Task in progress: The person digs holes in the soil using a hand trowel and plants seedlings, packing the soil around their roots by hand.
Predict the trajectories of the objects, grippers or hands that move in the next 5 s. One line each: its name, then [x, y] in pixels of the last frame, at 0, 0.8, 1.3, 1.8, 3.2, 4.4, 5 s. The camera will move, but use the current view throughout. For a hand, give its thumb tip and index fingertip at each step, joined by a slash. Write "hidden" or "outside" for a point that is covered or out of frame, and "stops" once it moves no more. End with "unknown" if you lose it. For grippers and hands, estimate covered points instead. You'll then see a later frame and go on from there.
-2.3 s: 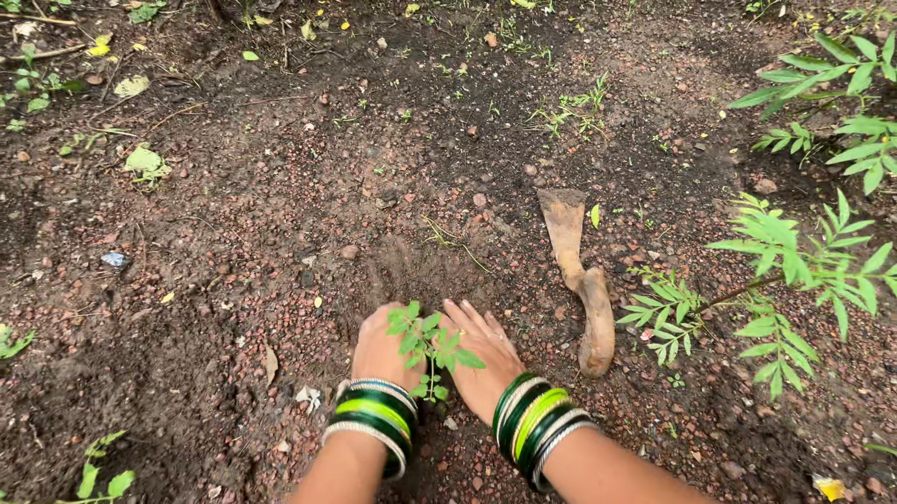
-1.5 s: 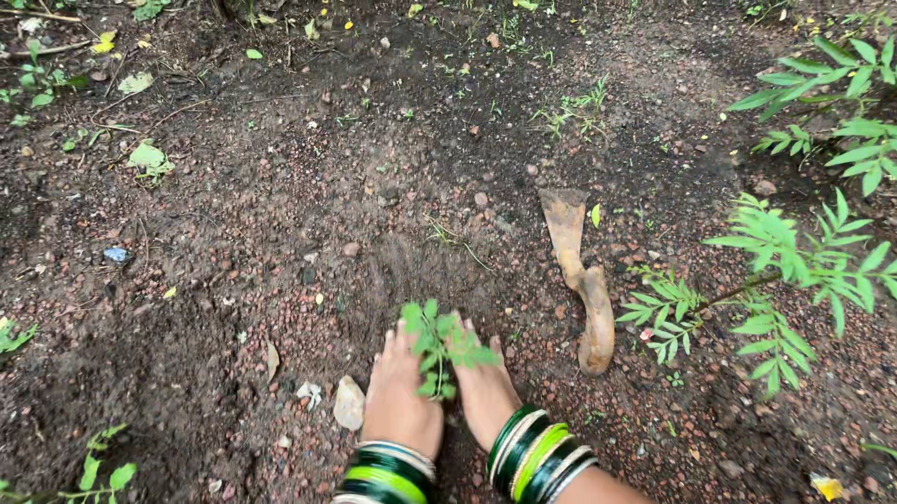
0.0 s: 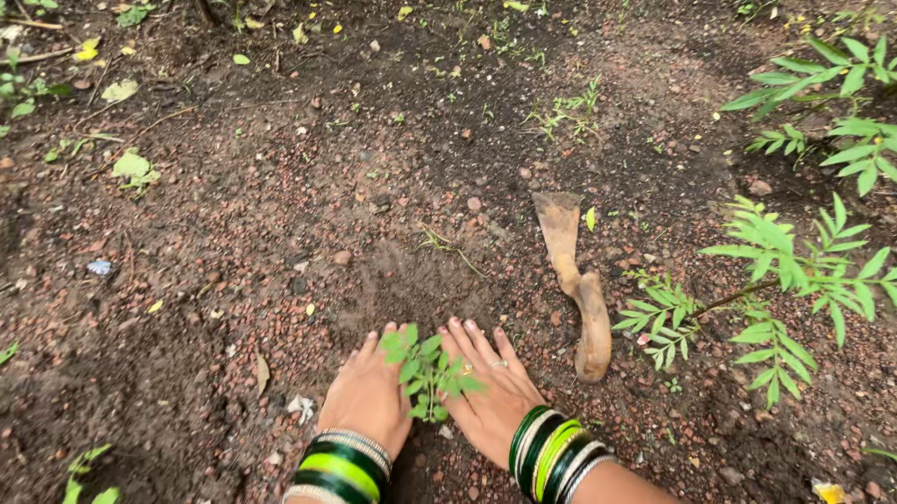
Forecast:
left hand: [401, 391]/[403, 329] [410, 386]/[399, 339] [398, 385]/[383, 341] [340, 442]/[342, 405] [401, 382]/[384, 343] [394, 480]/[405, 459] [347, 502]/[351, 468]
right hand: [450, 396]/[449, 330] [438, 391]/[444, 328] [439, 396]/[448, 330] [430, 419]/[442, 340] [424, 421]/[450, 334] [447, 399]/[446, 350] [451, 401]/[445, 347]

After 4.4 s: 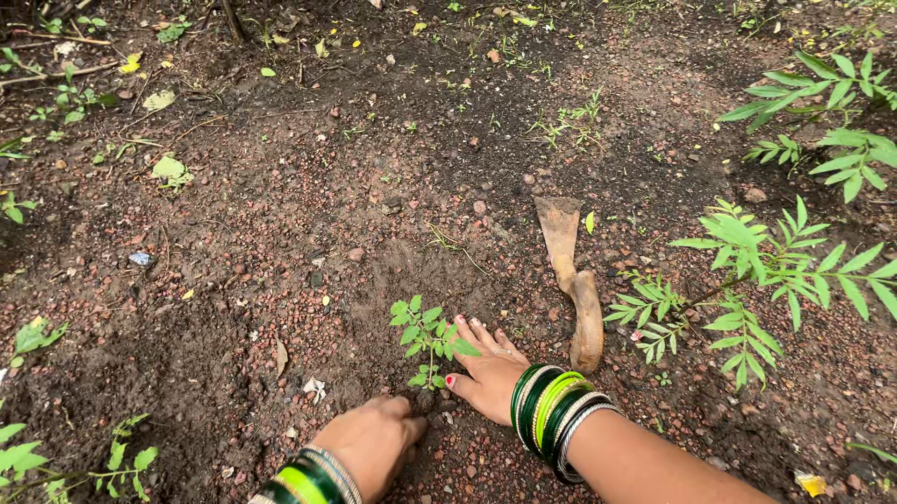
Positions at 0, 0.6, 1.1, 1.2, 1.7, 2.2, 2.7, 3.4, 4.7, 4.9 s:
left hand: [400, 450]/[411, 433] [358, 465]/[362, 436] [322, 137]/[310, 92] [319, 211]/[306, 187] [327, 321]/[335, 313] [361, 336]/[374, 322] [396, 383]/[404, 303] [399, 396]/[423, 308] [396, 414]/[418, 314] [401, 428]/[404, 331]
right hand: [451, 380]/[451, 337] [455, 382]/[450, 334] [460, 320]/[446, 299] [452, 306]/[440, 282] [483, 321]/[477, 290] [431, 392]/[461, 318] [402, 374]/[448, 308] [402, 376]/[437, 305] [406, 382]/[446, 308] [410, 381]/[449, 323]

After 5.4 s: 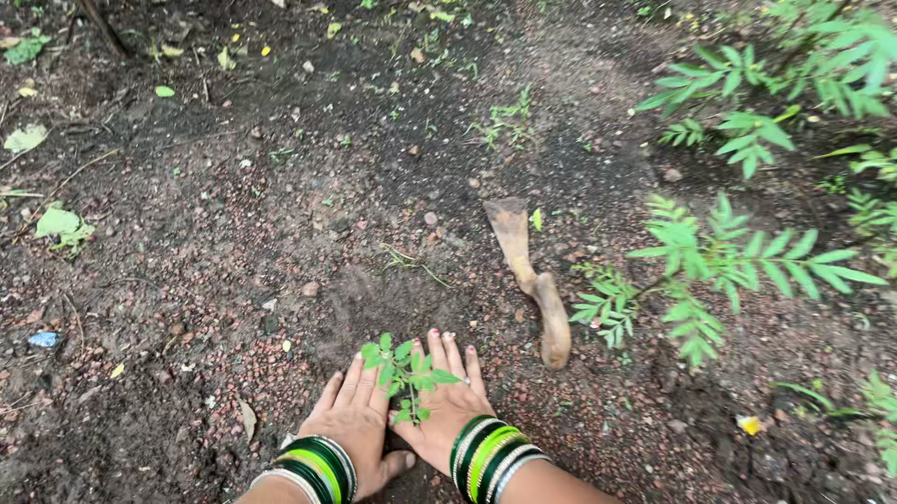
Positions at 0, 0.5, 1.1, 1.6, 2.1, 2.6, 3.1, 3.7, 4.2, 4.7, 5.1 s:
left hand: [412, 460]/[382, 361] [404, 463]/[389, 352] [395, 452]/[385, 331] [401, 471]/[401, 345] [404, 462]/[381, 353] [368, 451]/[367, 341] [301, 386]/[319, 320] [408, 260]/[415, 236] [481, 349]/[494, 293] [586, 377]/[557, 314] [597, 341]/[561, 289]
right hand: [392, 416]/[419, 341] [391, 432]/[415, 339] [398, 435]/[417, 338] [391, 439]/[411, 339] [387, 431]/[417, 336] [401, 432]/[419, 338] [454, 357]/[458, 333] [544, 237]/[537, 205] [577, 216]/[568, 226] [649, 193]/[629, 209] [643, 186]/[617, 202]

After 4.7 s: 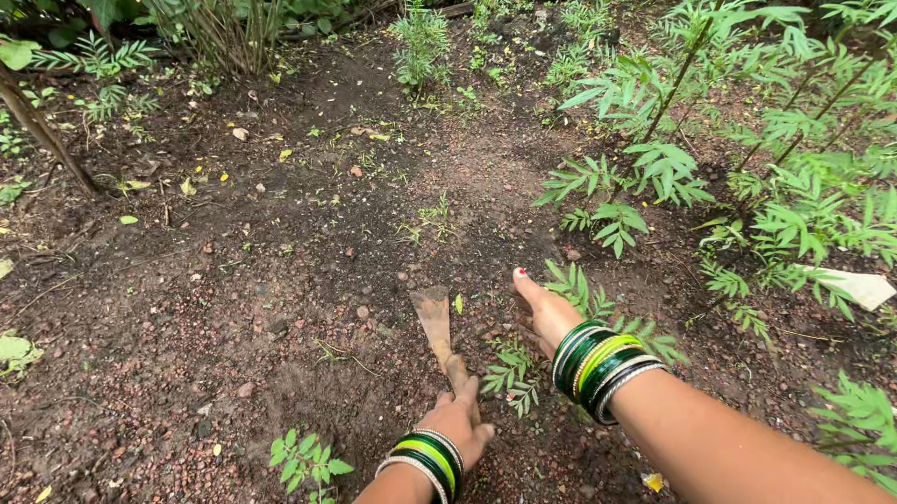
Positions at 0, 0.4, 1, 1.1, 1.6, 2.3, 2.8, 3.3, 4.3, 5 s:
rusty hand trowel with wooden handle: [447, 358] [444, 359] [451, 331] [464, 326] [459, 323] [451, 320] [457, 327] [463, 333] [441, 343] hidden
left hand: [488, 433]/[468, 378] [490, 398]/[464, 356] [455, 359]/[457, 336] [472, 356]/[470, 341] [487, 309]/[478, 310] [458, 350]/[454, 343] [486, 333]/[477, 332] [485, 352]/[476, 357] [473, 369]/[459, 372] [485, 344]/[474, 355]
right hand: [519, 274]/[519, 285] [517, 269]/[511, 280] [523, 268]/[515, 284] [514, 271]/[509, 293] [487, 275]/[470, 295] [460, 311]/[460, 318] [475, 285]/[460, 314] [462, 305]/[456, 334] [451, 318]/[446, 350] [454, 307]/[452, 317]

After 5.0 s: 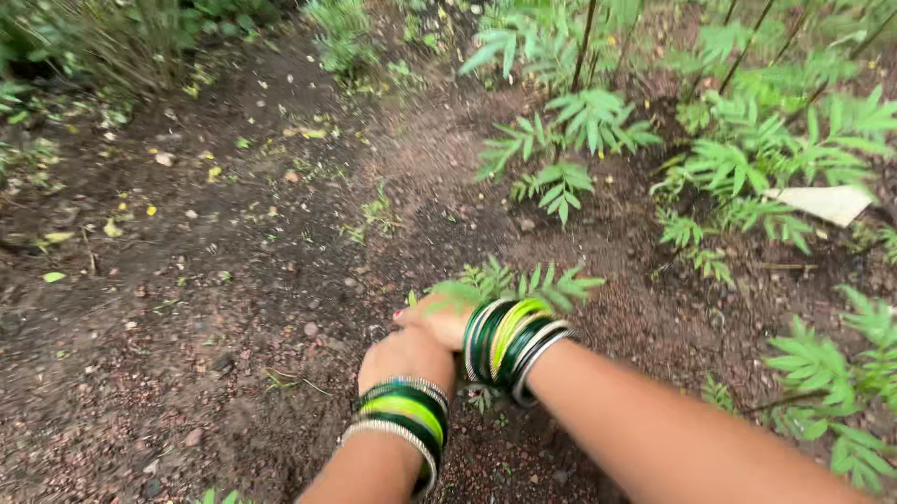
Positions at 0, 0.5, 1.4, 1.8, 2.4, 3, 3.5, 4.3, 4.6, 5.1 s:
left hand: [430, 348]/[422, 360] [438, 356]/[427, 363] [435, 386]/[417, 381] [451, 291]/[435, 284] [497, 291]/[488, 288] [480, 286]/[466, 270] [486, 315]/[476, 312] [516, 307]/[509, 302] [508, 302]/[499, 310] [538, 313]/[515, 296]
right hand: [399, 311]/[404, 321] [397, 322]/[401, 337] [388, 354]/[398, 354] [398, 246]/[399, 259] [476, 233]/[465, 252] [472, 225]/[457, 258] [472, 255]/[459, 287] [501, 250]/[485, 278] [494, 258]/[484, 282] [500, 244]/[490, 270]

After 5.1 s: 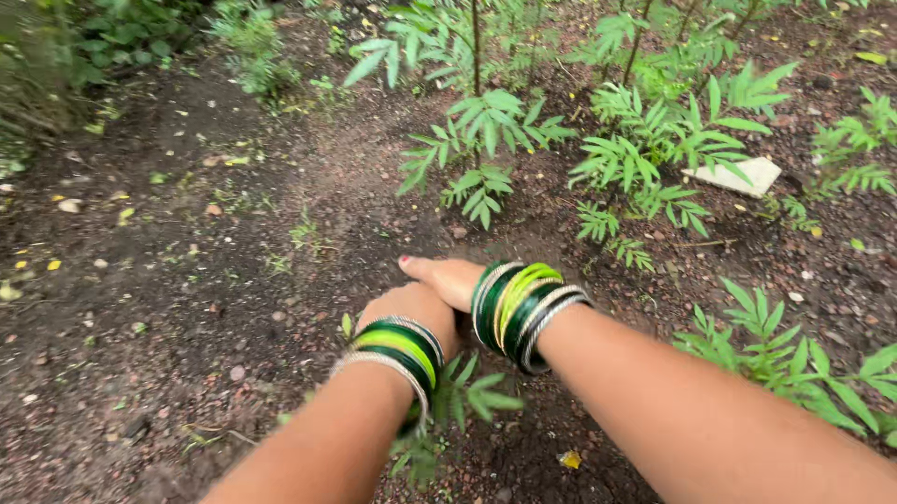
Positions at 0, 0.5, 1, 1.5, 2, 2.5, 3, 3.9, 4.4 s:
left hand: [445, 327]/[422, 310] [440, 335]/[433, 330] [448, 298]/[432, 296] [457, 289]/[450, 291] [440, 308]/[434, 298] [436, 322]/[427, 315] [413, 304]/[406, 300] [388, 307]/[364, 297] [410, 310]/[407, 320]
right hand: [401, 255]/[401, 282] [403, 282]/[412, 310] [420, 254]/[411, 269] [450, 256]/[448, 272] [428, 258]/[421, 270] [417, 278]/[420, 295] [408, 263]/[415, 272] [391, 286]/[375, 281] [408, 297]/[403, 298]

